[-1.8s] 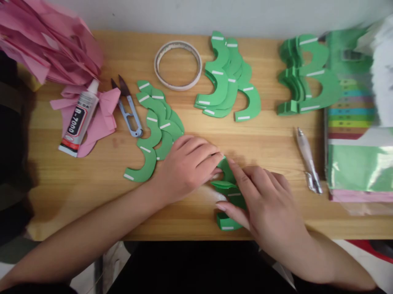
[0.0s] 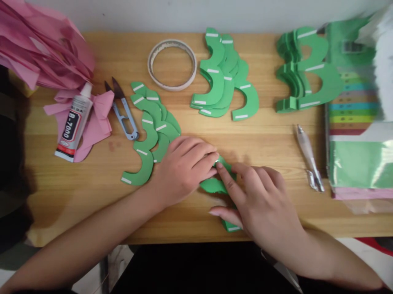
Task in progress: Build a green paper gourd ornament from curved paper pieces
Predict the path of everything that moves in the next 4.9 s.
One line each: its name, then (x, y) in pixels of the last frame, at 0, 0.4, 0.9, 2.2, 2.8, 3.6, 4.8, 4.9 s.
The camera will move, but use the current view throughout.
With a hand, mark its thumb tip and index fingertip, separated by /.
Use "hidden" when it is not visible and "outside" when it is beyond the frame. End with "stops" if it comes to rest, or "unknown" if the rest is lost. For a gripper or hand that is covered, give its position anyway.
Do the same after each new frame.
green paper honeycomb gourd: (221, 188) (228, 192) (228, 194) (231, 196) (228, 201) (220, 204) (231, 205) (230, 204)
left hand: (220, 166)/(218, 159) (220, 167)/(224, 157) (217, 167)/(225, 164) (216, 167)/(224, 167) (216, 169)/(213, 168) (208, 173)/(206, 174) (205, 171)/(206, 176) (204, 170)/(206, 176)
right hand: (211, 203)/(220, 165) (232, 189)/(227, 180) (239, 185)/(229, 184) (236, 191)/(230, 186) (237, 195)/(227, 192) (228, 200)/(221, 197) (216, 175)/(218, 178) (215, 176)/(216, 179)

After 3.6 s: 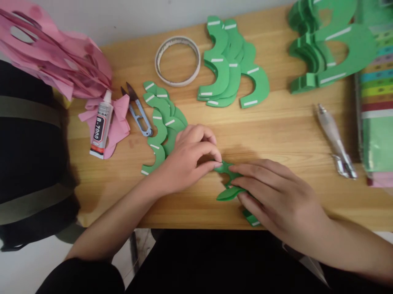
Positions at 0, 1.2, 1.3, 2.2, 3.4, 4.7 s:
green paper honeycomb gourd: (233, 191) (244, 192) (242, 192) (241, 189) (240, 187) (245, 195)
left hand: (220, 162)/(218, 163) (216, 161)/(217, 166) (215, 160)/(217, 166) (216, 159)/(217, 165) (219, 159)/(217, 163) (213, 172)/(214, 171)
right hand: (240, 187)/(233, 185) (227, 164)/(229, 167) (226, 164)/(227, 168) (225, 163)/(229, 168) (224, 166)/(229, 169) (224, 167)/(229, 171)

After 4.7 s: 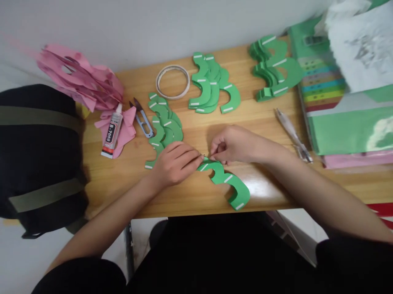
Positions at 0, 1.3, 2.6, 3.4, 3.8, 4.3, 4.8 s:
green paper honeycomb gourd: (227, 179) (228, 181) (220, 180) (210, 192) (203, 213) outside hidden
left hand: (201, 161)/(203, 161) (224, 200)/(213, 167) (215, 181)/(209, 176) (205, 188)/(202, 187) (198, 208)/(193, 191) unknown
right hand: (211, 159)/(215, 162) (214, 157)/(213, 158) (227, 175)/(217, 170) (222, 196)/(221, 173) (221, 237)/(210, 194) unknown

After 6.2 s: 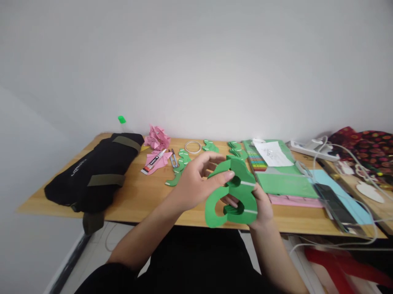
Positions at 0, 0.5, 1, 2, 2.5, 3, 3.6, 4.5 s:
green paper honeycomb gourd: (235, 191) (225, 180) (223, 169) (223, 163) (224, 174) (228, 187) (230, 181) (215, 194)
left hand: (233, 174)/(227, 165) (223, 164)/(223, 159) (220, 151)/(219, 153) (228, 183)/(220, 171) (210, 181)/(210, 165) (203, 182)/(213, 174) (206, 171)/(214, 178) (210, 192)/(214, 181)
right hand: (241, 181)/(238, 193) (233, 173)/(223, 175) (229, 163)/(223, 167) (222, 173)/(226, 160) (234, 185)/(226, 168) (244, 181)/(227, 185) (227, 175)/(216, 182) (212, 207)/(212, 188)

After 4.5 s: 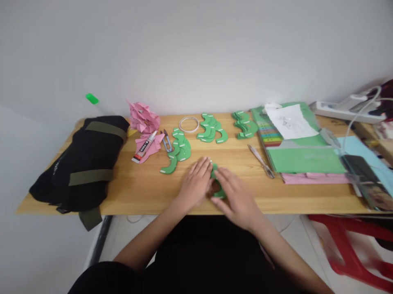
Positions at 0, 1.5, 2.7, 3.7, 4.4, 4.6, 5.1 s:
green paper honeycomb gourd: (217, 181) (210, 184) stops
left hand: (211, 179)/(215, 166) (218, 209)/(208, 178) (190, 190)/(206, 177) (194, 192)/(210, 182) (195, 193)/(210, 182) (195, 194)/(210, 182) (199, 191)/(209, 182)
right hand: (213, 199)/(213, 175) (222, 205)/(218, 183) (213, 182)/(208, 176) (212, 178)/(208, 176) (212, 177)/(211, 177) (211, 176)/(209, 175) (214, 175)/(213, 176)

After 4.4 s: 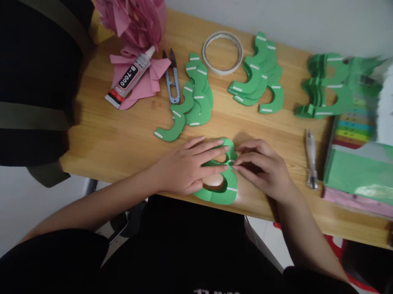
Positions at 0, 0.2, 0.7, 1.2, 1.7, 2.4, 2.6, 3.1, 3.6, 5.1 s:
green paper honeycomb gourd: (221, 172) (221, 172) (222, 171) (226, 170) (228, 171) (230, 172) (229, 172) (230, 171) (231, 172) (219, 180)
left hand: (201, 176)/(228, 168) (201, 177)/(227, 169) (208, 177)/(226, 168) (220, 176)/(228, 158) (223, 181)/(229, 161) (230, 195)/(231, 162) (228, 196)/(235, 167) (231, 197)/(232, 161) (233, 187)/(233, 159) (234, 172)/(248, 151)
right hand: (236, 166)/(233, 166) (233, 163)/(231, 161) (238, 163)/(236, 163) (259, 186)/(251, 186) (253, 185)/(243, 185) (251, 185)/(243, 185) (251, 185)/(243, 184) (251, 184)/(243, 185) (251, 184)/(244, 185) outside

